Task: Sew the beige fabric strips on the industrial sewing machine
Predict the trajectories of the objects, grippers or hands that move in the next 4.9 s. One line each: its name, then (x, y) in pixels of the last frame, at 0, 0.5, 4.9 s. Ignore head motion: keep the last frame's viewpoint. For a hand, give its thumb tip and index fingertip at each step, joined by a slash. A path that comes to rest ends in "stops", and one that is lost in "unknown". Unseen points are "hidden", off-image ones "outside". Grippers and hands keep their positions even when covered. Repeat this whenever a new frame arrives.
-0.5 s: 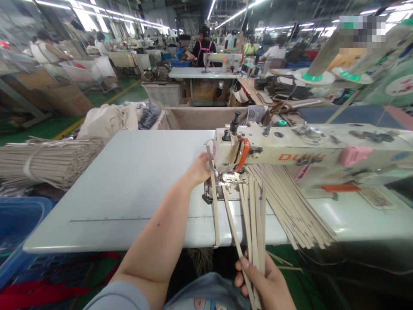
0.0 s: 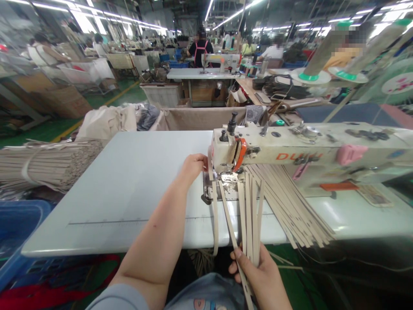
right hand: (232, 242)/(236, 251) (232, 237)/(236, 242) (232, 241)/(235, 244)

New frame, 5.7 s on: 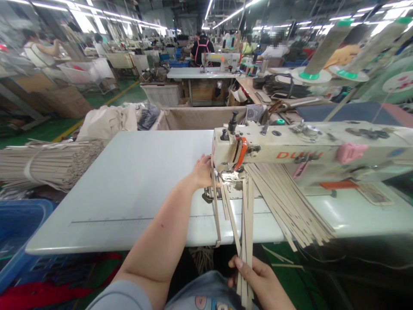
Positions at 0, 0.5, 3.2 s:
single beige fabric strip: (215, 200) (206, 205) (214, 207)
right hand: (235, 255)/(230, 265) (237, 253)/(229, 257) (233, 237)/(236, 227)

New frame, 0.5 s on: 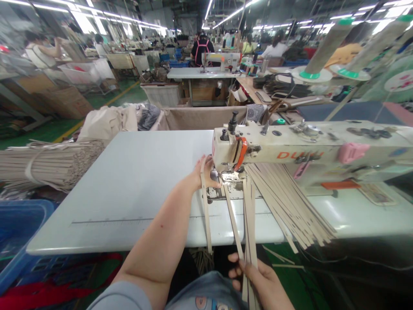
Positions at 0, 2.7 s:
bunch of beige fabric strips: (249, 236) (248, 228)
single beige fabric strip: (206, 205) (214, 207)
right hand: (237, 254)/(229, 258) (234, 238)/(236, 228)

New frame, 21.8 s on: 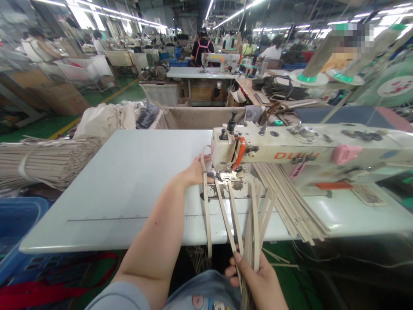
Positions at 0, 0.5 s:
left hand: (213, 180)/(216, 161) (217, 166)/(220, 159)

